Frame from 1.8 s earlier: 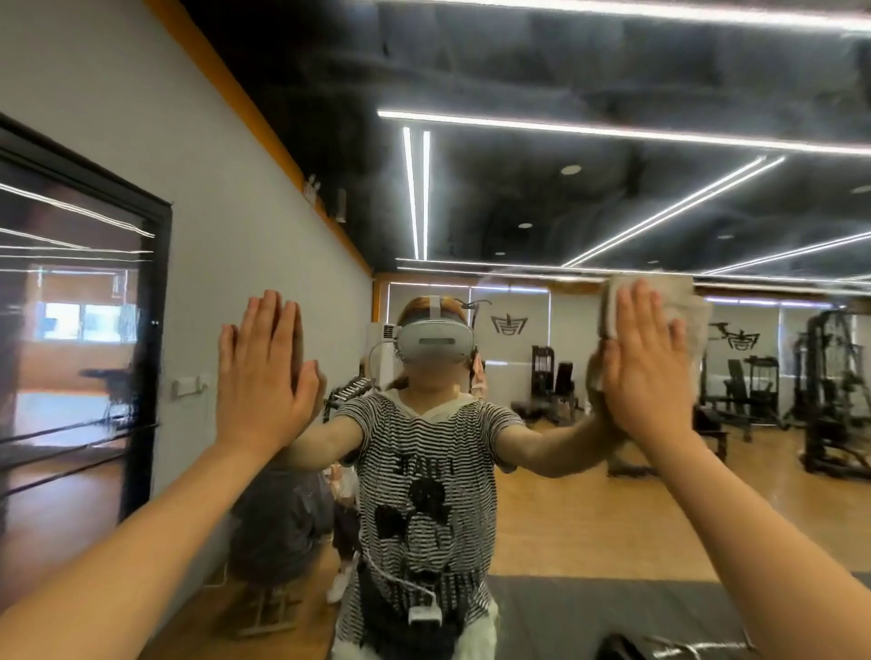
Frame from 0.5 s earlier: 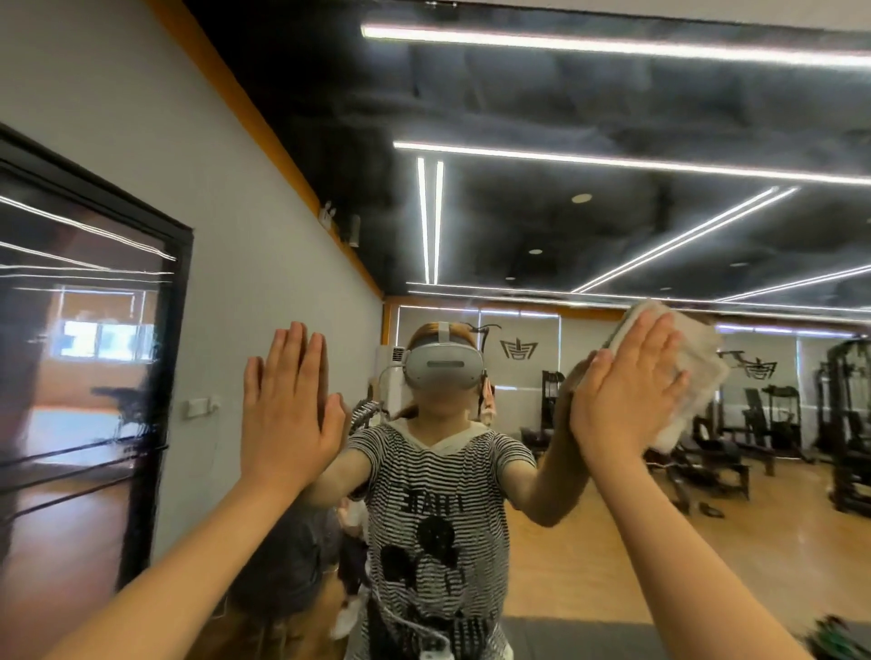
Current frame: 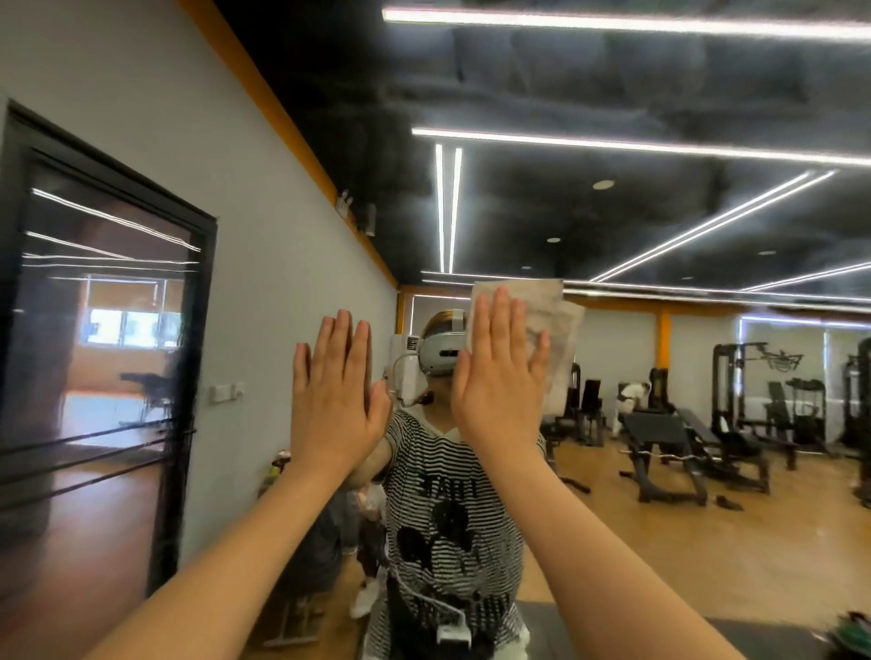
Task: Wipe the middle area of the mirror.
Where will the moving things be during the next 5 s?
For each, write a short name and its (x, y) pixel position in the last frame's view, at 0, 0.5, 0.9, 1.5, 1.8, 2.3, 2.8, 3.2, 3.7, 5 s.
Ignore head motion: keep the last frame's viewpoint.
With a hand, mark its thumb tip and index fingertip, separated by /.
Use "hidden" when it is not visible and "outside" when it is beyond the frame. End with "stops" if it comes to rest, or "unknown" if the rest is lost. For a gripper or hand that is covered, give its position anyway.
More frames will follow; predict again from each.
folded beige cleaning cloth: (525, 343) (523, 341) (516, 343) (427, 343) (395, 335) (489, 351) (359, 317) (506, 319) (301, 319) (309, 324)
left hand: (377, 378)/(357, 317) (195, 358)/(192, 303) (133, 351)/(122, 305) (139, 350)/(124, 301) (139, 349)/(125, 302) (141, 352)/(113, 297) (139, 351)/(125, 302) stops
right hand: (467, 345)/(491, 297) (461, 345)/(490, 296) (457, 343)/(492, 295) (378, 326)/(413, 283) (357, 352)/(371, 301) (449, 324)/(492, 288) (327, 340)/(331, 288) (459, 304)/(492, 260) (253, 340)/(268, 285) (259, 347)/(274, 297)

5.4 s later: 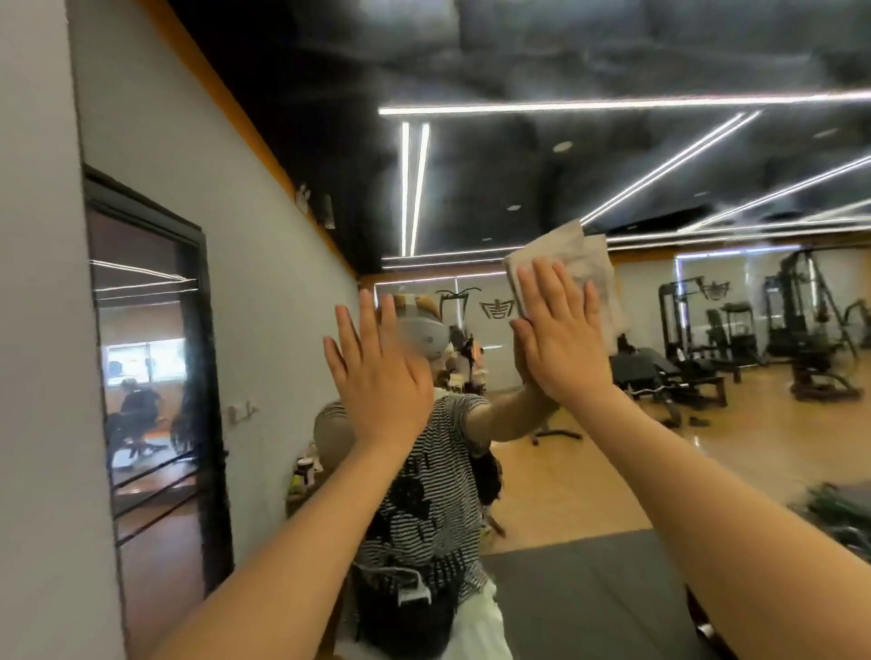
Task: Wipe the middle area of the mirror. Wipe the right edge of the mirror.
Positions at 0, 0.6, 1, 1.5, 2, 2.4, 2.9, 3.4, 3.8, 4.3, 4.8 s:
folded beige cleaning cloth: (565, 290) (557, 300) (399, 315) (529, 290) (377, 303) (371, 304) (181, 338) (235, 252) (149, 266) (414, 268) (237, 264)
left hand: (410, 346)/(383, 295) (256, 366)/(246, 303) (253, 364)/(247, 304) (255, 367)/(249, 308) (251, 368)/(246, 308) (117, 403)/(89, 341) (118, 403)/(81, 343) (119, 405)/(81, 344) (117, 404)/(93, 347) stops
right hand: (516, 313)/(524, 260) (504, 301)/(529, 257) (358, 337)/(362, 284) (482, 278)/(512, 234) (327, 307)/(341, 255) (323, 305)/(339, 252) (123, 356)/(129, 299) (191, 270)/(186, 219) (96, 290)/(87, 232) (374, 268)/(392, 217) (179, 264)/(184, 206)

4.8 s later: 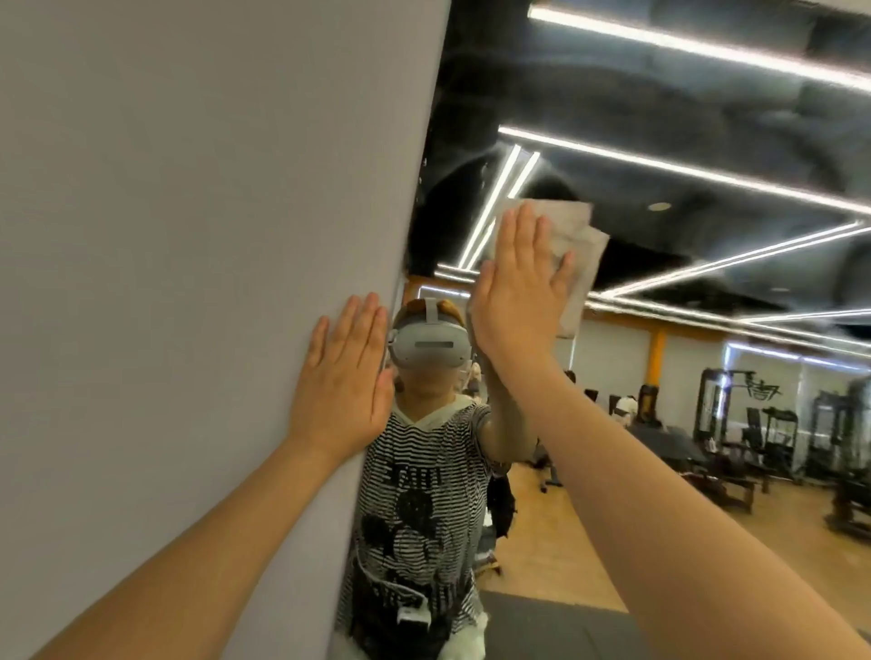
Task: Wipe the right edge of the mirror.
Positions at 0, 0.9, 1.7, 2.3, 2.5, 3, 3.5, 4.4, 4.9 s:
folded beige cleaning cloth: (544, 265) (462, 231) (432, 375) (434, 392) (433, 389) (427, 387) (542, 401) (573, 402) (574, 406)
left hand: (385, 366)/(374, 303) (375, 361)/(367, 302) (356, 354)/(351, 314) (435, 426)/(414, 359) (463, 414)/(439, 338) (447, 405)/(432, 332) (552, 424)/(553, 351) (597, 431)/(578, 364) (594, 429)/(583, 360)
right hand: (490, 251)/(514, 199) (407, 244)/(415, 193) (387, 402)/(386, 333) (523, 422)/(511, 368) (628, 430)/(646, 379) (632, 451)/(653, 401) (637, 454)/(659, 401) (633, 454)/(654, 405) (647, 462)/(650, 409)

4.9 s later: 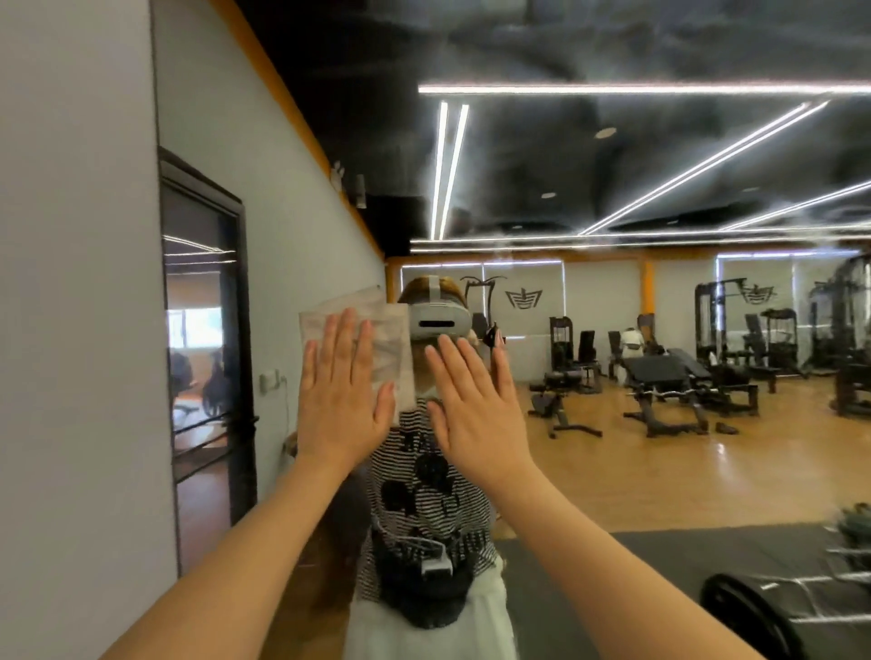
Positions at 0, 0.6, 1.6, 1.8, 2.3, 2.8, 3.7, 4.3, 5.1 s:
folded beige cleaning cloth: (358, 358) (354, 360) (446, 359) (401, 356) (467, 349) (424, 347) (515, 337) (516, 344) (642, 338)
left hand: (384, 375)/(359, 313) (376, 379)/(345, 319) (471, 367)/(420, 328) (424, 361)/(370, 322) (497, 352)/(443, 318) (458, 347)/(403, 317) (540, 358)/(518, 301) (541, 362)/(518, 302) (667, 356)/(651, 296)
right hand: (435, 395)/(441, 345) (605, 352)/(622, 303) (605, 355)/(622, 304) (605, 357)/(625, 302) (602, 358)/(622, 303) (602, 358)/(621, 305) (604, 359)/(622, 305) (681, 353)/(687, 301) (757, 338)/(777, 288)

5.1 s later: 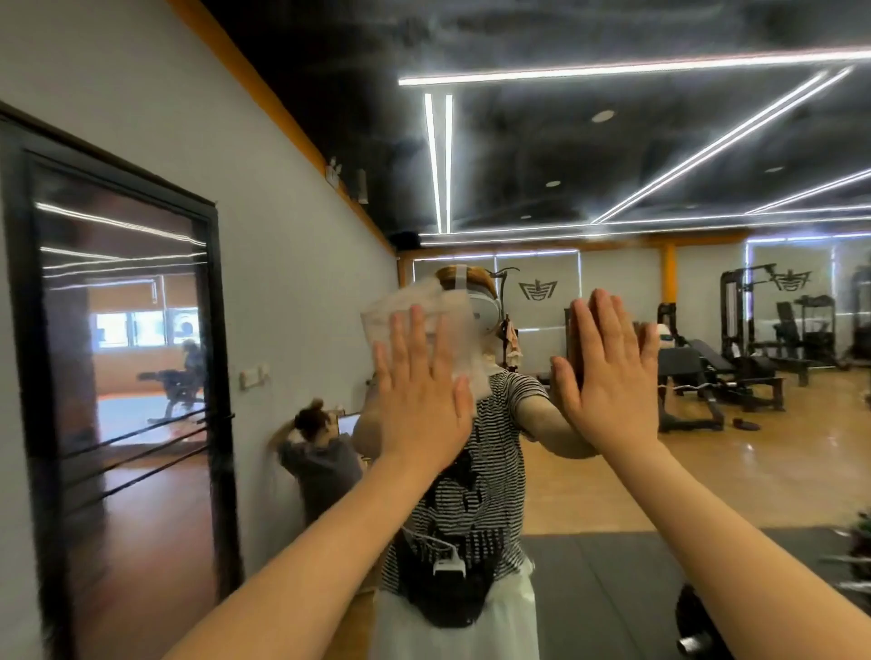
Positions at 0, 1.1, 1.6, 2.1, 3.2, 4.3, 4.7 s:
folded beige cleaning cloth: (426, 351) (325, 325) (441, 332) (469, 325) (478, 332) (592, 316) (482, 309)
left hand: (457, 369)/(432, 306) (351, 347)/(330, 288) (453, 364)/(448, 298) (501, 353)/(479, 292) (501, 368)/(490, 303) (614, 327)/(597, 267) (508, 323)/(462, 276)
right hand: (558, 349)/(584, 294) (558, 350)/(584, 293) (559, 349)/(584, 294) (559, 348)/(585, 293) (565, 351)/(588, 300) (715, 336)/(728, 278) (718, 334)/(728, 278)

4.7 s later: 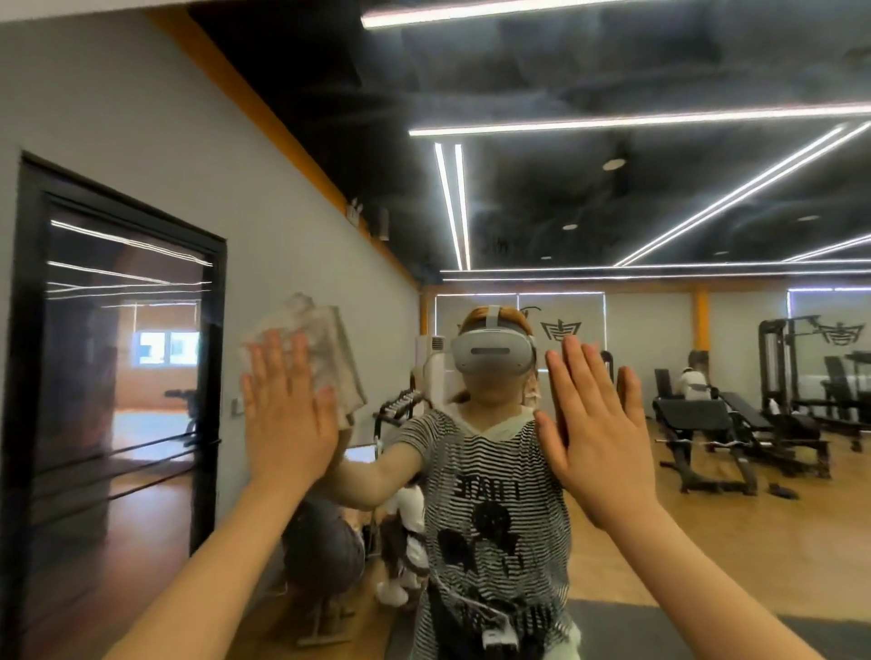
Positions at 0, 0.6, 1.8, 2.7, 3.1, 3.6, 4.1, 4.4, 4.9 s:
folded beige cleaning cloth: (305, 365) (417, 365) (389, 350) (458, 375) (457, 372) (458, 373) (567, 361) (523, 362) (566, 371)
left hand: (328, 380)/(291, 331) (431, 388)/(412, 322) (428, 366)/(390, 317) (488, 398)/(459, 341) (490, 400)/(461, 341) (485, 394)/(448, 347) (603, 362)/(551, 312) (547, 367)/(500, 306) (605, 380)/(544, 329)
right hand: (541, 405)/(559, 346) (541, 405)/(558, 345) (551, 400)/(565, 350) (550, 411)/(562, 352) (590, 400)/(593, 342) (723, 392)/(725, 333) stops

